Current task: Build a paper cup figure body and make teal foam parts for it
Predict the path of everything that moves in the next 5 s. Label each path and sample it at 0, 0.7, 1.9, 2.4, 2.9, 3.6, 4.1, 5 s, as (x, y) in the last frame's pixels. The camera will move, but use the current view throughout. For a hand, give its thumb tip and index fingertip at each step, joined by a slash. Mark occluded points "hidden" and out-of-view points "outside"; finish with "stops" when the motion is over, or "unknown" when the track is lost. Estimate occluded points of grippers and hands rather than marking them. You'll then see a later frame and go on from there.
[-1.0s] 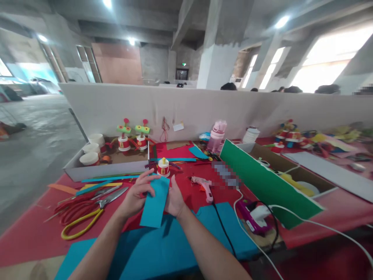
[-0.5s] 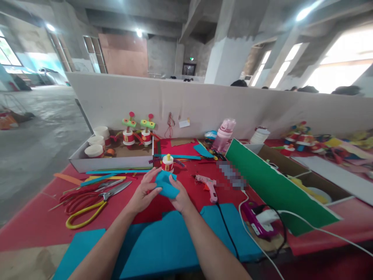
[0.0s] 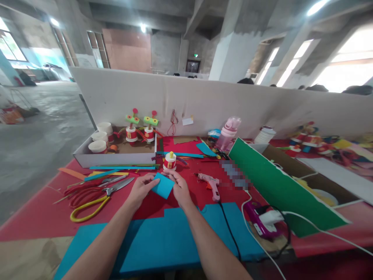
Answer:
pink hot glue gun: (210, 184) (210, 184) (174, 191) (171, 193) stops
left hand: (160, 179)/(157, 185) (163, 181)/(163, 182) (160, 180)/(163, 183) stops
right hand: (169, 176)/(164, 171) (181, 180)/(182, 177) (172, 200)/(172, 196) (170, 202)/(168, 194) (170, 201)/(169, 196) (171, 201)/(171, 195) stops

